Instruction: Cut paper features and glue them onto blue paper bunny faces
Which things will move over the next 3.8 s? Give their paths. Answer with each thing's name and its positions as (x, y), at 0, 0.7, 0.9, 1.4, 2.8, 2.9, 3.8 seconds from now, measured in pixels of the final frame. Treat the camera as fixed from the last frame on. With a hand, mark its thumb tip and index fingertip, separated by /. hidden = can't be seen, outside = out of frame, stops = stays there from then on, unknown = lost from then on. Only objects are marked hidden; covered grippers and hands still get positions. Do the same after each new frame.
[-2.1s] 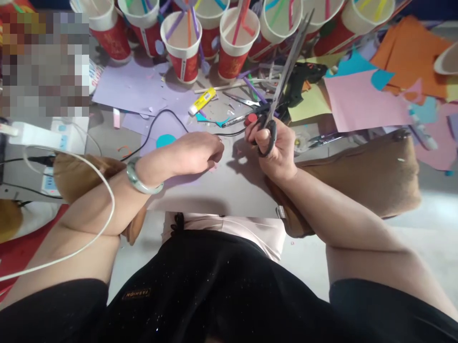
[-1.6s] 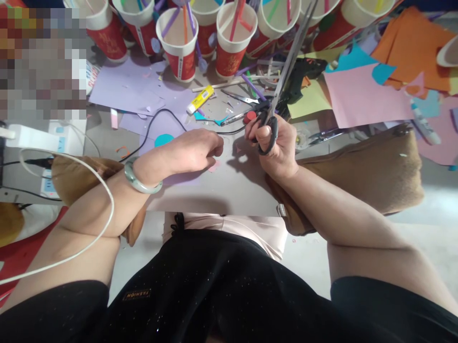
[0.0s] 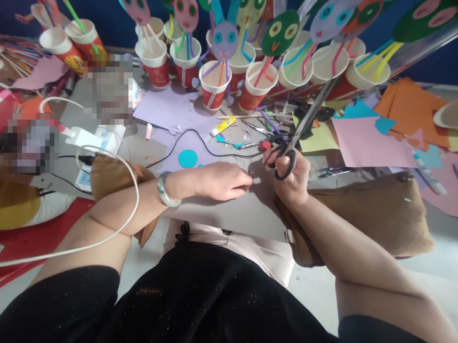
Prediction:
black-handled scissors: (298, 135) (300, 132) (300, 131) (296, 133) (304, 133) (306, 135) (237, 176)
left hand: (243, 190)/(239, 196) (233, 177)/(224, 184) (218, 198)/(240, 186) (208, 200)/(229, 190) (225, 180)/(222, 184) (225, 157)/(226, 158) (224, 145)/(224, 149)
right hand: (281, 158)/(269, 165) (280, 157)/(269, 164) (279, 159)/(269, 164) (277, 157)/(269, 165) (284, 155)/(271, 165) (285, 155)/(272, 164) (240, 190)/(246, 181)

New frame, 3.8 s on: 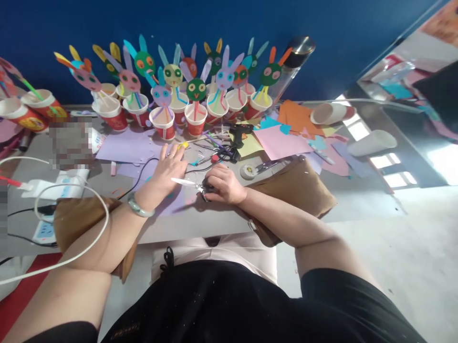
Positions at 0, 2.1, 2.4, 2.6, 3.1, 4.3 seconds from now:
black-handled scissors: (197, 187) (192, 234) (198, 222) (227, 176) (250, 144) (219, 170)
large pink paper sheet: (281, 142) (179, 165) (187, 167) (192, 160) (212, 165) (192, 130)
right hand: (200, 197)/(206, 189) (194, 204)/(191, 205) (203, 194)/(201, 201) (210, 176)/(222, 171) (221, 165)/(235, 155) (207, 188)/(217, 180)

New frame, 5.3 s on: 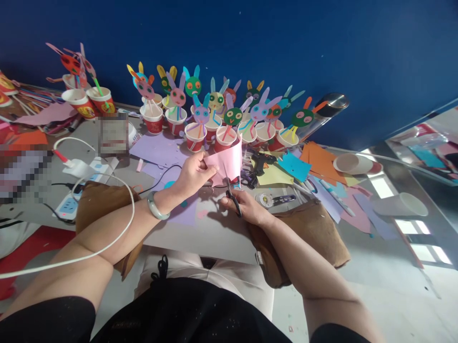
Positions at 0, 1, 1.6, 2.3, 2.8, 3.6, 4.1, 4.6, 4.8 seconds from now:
black-handled scissors: (230, 188) (229, 186) (229, 187) (229, 185) (240, 179) (276, 165) (243, 162) (248, 164) (252, 164)
large pink paper sheet: (226, 164) (228, 165) (235, 168) (235, 168) (250, 162) (262, 172) stops
small pink paper piece: hidden hidden hidden hidden (219, 177) (213, 169) (220, 177) (214, 160) (221, 162)
left hand: (220, 167)/(215, 162) (221, 170)/(214, 164) (223, 176)/(220, 168) (224, 176)/(220, 170) (221, 175)/(216, 170) (218, 176)/(215, 165) (218, 188)/(222, 172) (219, 163)/(210, 156) (227, 170)/(219, 160)
right hand: (217, 200)/(227, 207) (217, 199)/(228, 206) (218, 199)/(228, 207) (218, 196)/(232, 207) (225, 183)/(230, 198) (267, 177)/(284, 178) (221, 173)/(237, 172) (226, 177)/(237, 177) (226, 176)/(236, 178)

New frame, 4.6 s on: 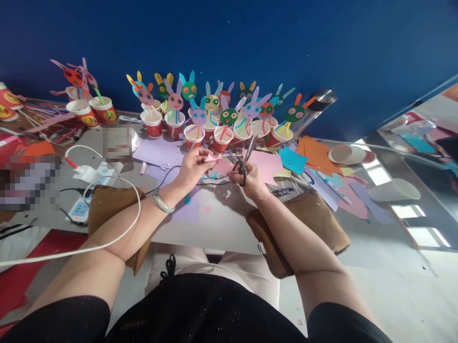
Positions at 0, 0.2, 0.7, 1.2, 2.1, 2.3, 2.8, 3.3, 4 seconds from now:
black-handled scissors: (245, 160) (249, 160) (234, 165) (220, 176) (221, 172) (221, 171) (221, 170) (223, 171) (224, 171)
small pink paper piece: (213, 158) (221, 160) (207, 150) (208, 146) (211, 152) (211, 150) (210, 150) (215, 156) (217, 159)
left hand: (218, 161)/(210, 155) (226, 167)/(218, 158) (213, 154)/(209, 156) (214, 157)/(209, 154) (217, 162)/(213, 157) (216, 162)/(213, 156) (216, 160)/(213, 153) (219, 167)/(215, 162) (218, 171)/(217, 164)
right hand: (226, 174)/(236, 173) (226, 172)/(236, 175) (217, 176)/(222, 177) (207, 187)/(217, 191) (209, 183)/(222, 190) (209, 183)/(222, 191) (209, 182)/(224, 193) (212, 180)/(221, 192) (213, 177)/(223, 194)

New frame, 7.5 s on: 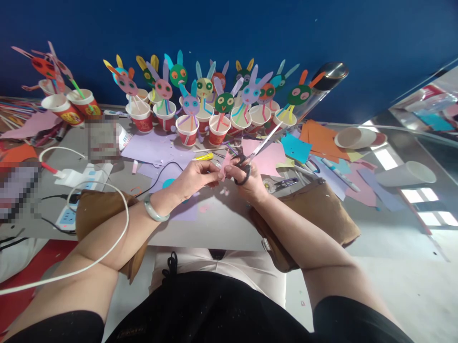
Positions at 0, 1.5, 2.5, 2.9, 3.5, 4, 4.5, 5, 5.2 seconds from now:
black-handled scissors: (253, 155) (250, 164) (251, 162) (251, 160) (247, 163) (249, 154) (250, 155) (260, 150) (258, 150)
small pink paper piece: (225, 167) (214, 162) (218, 164) (219, 160) (218, 166) (217, 165) (223, 177) (227, 174) (227, 169)
left hand: (229, 174)/(221, 178) (227, 165)/(218, 165) (215, 152)/(206, 156) (219, 154)/(213, 156) (226, 164)/(218, 172) (225, 162)/(216, 168) (228, 181)/(221, 184) (223, 179)/(219, 181) (229, 175)/(222, 174)
right hand: (223, 164)/(229, 170) (220, 171)/(227, 175) (221, 171)/(229, 175) (222, 168)/(231, 177) (217, 171)/(226, 177) (226, 163)/(226, 174) (223, 166)/(230, 170) (232, 157)/(237, 164) (230, 159)/(234, 167)

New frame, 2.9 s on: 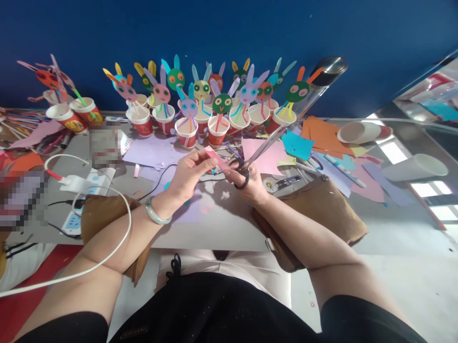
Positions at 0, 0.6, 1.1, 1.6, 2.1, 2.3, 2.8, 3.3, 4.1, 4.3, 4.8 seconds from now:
black-handled scissors: (250, 160) (246, 163) (248, 154) (249, 155) (259, 149) (257, 149) (261, 149) (251, 153) (237, 172) (232, 170) (232, 173)
small pink paper piece: (218, 161) (218, 167) (217, 166) (223, 178) (227, 175) (227, 170) (228, 172) (223, 175) (208, 155) (210, 155) (219, 166)
left hand: (218, 155)/(212, 157) (225, 165)/(218, 173) (224, 163)/(216, 169) (228, 182)/(221, 185) (223, 180)/(219, 182) (229, 175)/(222, 175) (225, 179)/(223, 182) (231, 174)/(222, 180) (211, 154)/(206, 163) (214, 157)/(210, 164) (218, 170)/(217, 172)
right hand: (221, 169)/(231, 177) (217, 172)/(227, 177) (226, 164)/(226, 175) (223, 167)/(229, 170) (231, 157)/(237, 164) (229, 159)/(234, 167) (233, 157)/(240, 165) (225, 163)/(231, 170) (226, 185)/(239, 180) (227, 188)/(245, 182) (228, 190)/(250, 183)

